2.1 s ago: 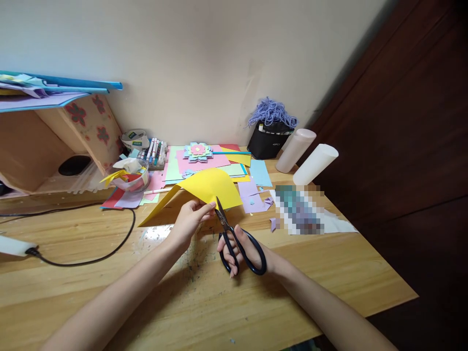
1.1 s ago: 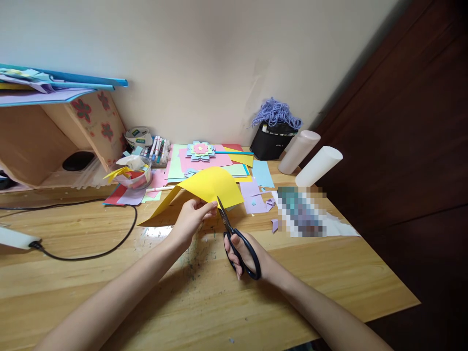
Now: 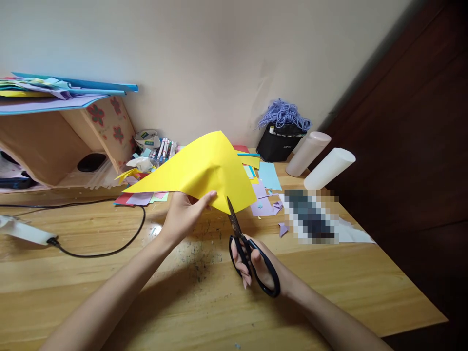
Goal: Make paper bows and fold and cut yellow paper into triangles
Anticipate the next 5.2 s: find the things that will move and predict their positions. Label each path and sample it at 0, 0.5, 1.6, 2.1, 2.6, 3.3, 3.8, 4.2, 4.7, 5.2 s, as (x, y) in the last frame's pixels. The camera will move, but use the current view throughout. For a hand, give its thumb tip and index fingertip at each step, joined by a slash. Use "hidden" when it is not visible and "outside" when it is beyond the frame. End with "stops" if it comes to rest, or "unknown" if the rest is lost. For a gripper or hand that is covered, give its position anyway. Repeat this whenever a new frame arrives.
black scissors: (241, 241) (240, 238) (239, 237) (242, 237) (241, 236) (243, 234) (247, 242) (250, 234) (247, 234) (240, 219)
yellow paper sheet with diagonal crease: (205, 171) (211, 180) (209, 186) (213, 188) (214, 188) (219, 194) (211, 191) (212, 186) (212, 188) (207, 188)
left hand: (217, 193)/(214, 192) (222, 199)/(219, 187) (226, 205)/(224, 195) (232, 210)/(228, 197) (231, 208)/(227, 198) (233, 209)/(230, 199) (216, 201)/(216, 197) (222, 202)/(217, 191) (221, 203)/(218, 193) (216, 198)/(216, 192)
right hand: (256, 252)/(235, 256) (249, 246)/(237, 255) (240, 236)/(231, 252) (250, 234)/(231, 250) (241, 236)/(232, 248) (242, 232)/(233, 245) (258, 232)/(233, 250) (268, 234)/(237, 252) (247, 232)/(235, 242) (243, 209)/(235, 239)

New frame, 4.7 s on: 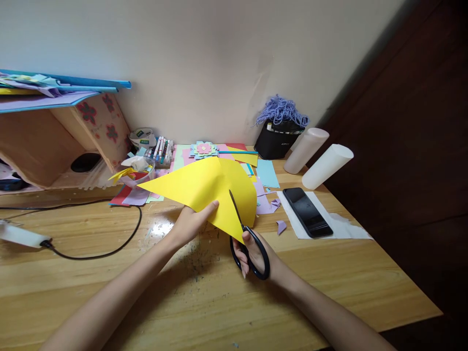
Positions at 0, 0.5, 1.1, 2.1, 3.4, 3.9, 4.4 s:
black scissors: (244, 233) (237, 218) (236, 220) (240, 216) (244, 216) stops
yellow paper sheet with diagonal crease: (208, 187) (203, 187) (207, 190) (218, 197) (214, 193) stops
left hand: (217, 202)/(215, 192) (213, 197)/(213, 191) (216, 199)/(217, 196) (208, 193)/(213, 191) (215, 198)/(213, 191) stops
right hand: (244, 231)/(232, 241) (239, 208)/(232, 238) (240, 215)/(235, 242) (237, 214)/(233, 231) (249, 211)/(221, 221) (250, 210)/(220, 218) (240, 214)/(221, 217)

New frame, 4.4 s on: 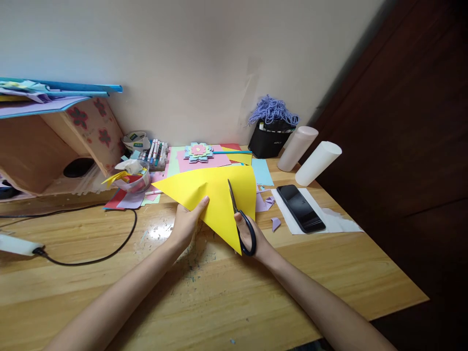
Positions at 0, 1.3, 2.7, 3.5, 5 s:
black scissors: (238, 214) (243, 212) (246, 209) (255, 194) (254, 201)
yellow paper sheet with diagonal crease: (209, 194) (217, 201) (220, 206) (204, 253) (197, 234)
left hand: (208, 198)/(207, 191) (214, 205)/(213, 197) (219, 210)/(217, 198) (198, 242)/(210, 218) (171, 230)/(179, 226)
right hand: (233, 213)/(216, 217) (245, 208)/(219, 206) (246, 201)/(224, 209) (257, 200)/(261, 196) (221, 242)/(214, 242)

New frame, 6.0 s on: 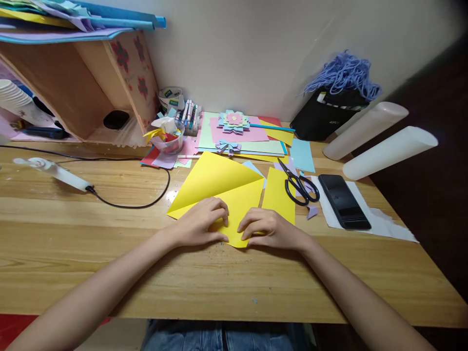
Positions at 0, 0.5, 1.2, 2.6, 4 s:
left hand: (229, 242)/(227, 226) (227, 223)/(229, 210) (235, 239)/(241, 209) (225, 215)/(230, 198) (205, 192)/(198, 174)
right hand: (246, 243)/(245, 242) (245, 227)/(242, 229) (243, 242)/(244, 240) (244, 225)/(244, 226) (257, 235)/(256, 237)

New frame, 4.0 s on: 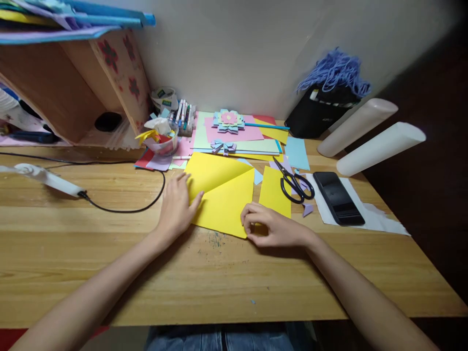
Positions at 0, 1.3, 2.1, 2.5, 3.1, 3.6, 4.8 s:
black scissors: (291, 179) (291, 179) (289, 181) (307, 169) (259, 200) stops
yellow paper sheet with diagonal crease: (218, 189) (238, 194) (224, 156) (235, 54) (249, 88) (260, 95) (259, 95)
yellow rectangular paper strip: (275, 193) (282, 212) (285, 194) stops
left hand: (201, 194)/(193, 176) (224, 218)/(231, 201) (203, 177)/(210, 179) (215, 100)/(221, 114) (233, 117)/(237, 130) (243, 125)/(247, 132) (244, 125)/(246, 138)
right hand: (254, 235)/(253, 237) (271, 213)/(264, 214) (293, 190)/(295, 182) (291, 177)/(290, 180) (276, 210)/(248, 209) stops

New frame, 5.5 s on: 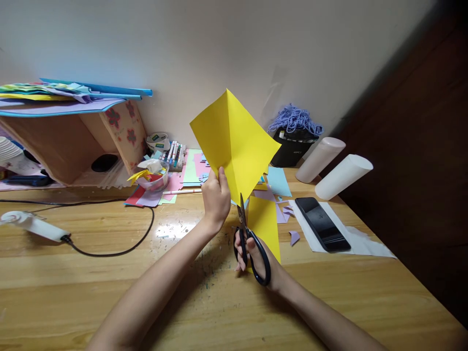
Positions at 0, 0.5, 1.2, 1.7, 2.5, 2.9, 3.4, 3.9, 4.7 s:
black scissors: (246, 234) (245, 234) (244, 234) (249, 232) (249, 231) (251, 227) (250, 226) (252, 225) (254, 223)
yellow paper sheet with diagonal crease: (233, 143) (233, 143) (234, 143) (242, 154) (241, 155) (243, 156) (242, 157) (245, 158) (248, 161)
left hand: (222, 170)/(228, 170) (223, 169)/(227, 171) (222, 169)/(227, 172) (230, 173)/(234, 174) (230, 174)/(234, 178) (233, 176)/(237, 183) (232, 176)/(237, 183) (235, 176)/(237, 187) (238, 177)/(239, 191)
right hand: (249, 239)/(237, 246) (244, 238)/(238, 247) (245, 239)/(238, 248) (251, 235)/(240, 245) (250, 232)/(240, 244) (251, 228)/(242, 241) (249, 229)/(243, 241) (254, 227)/(243, 240) (256, 222)/(245, 236)

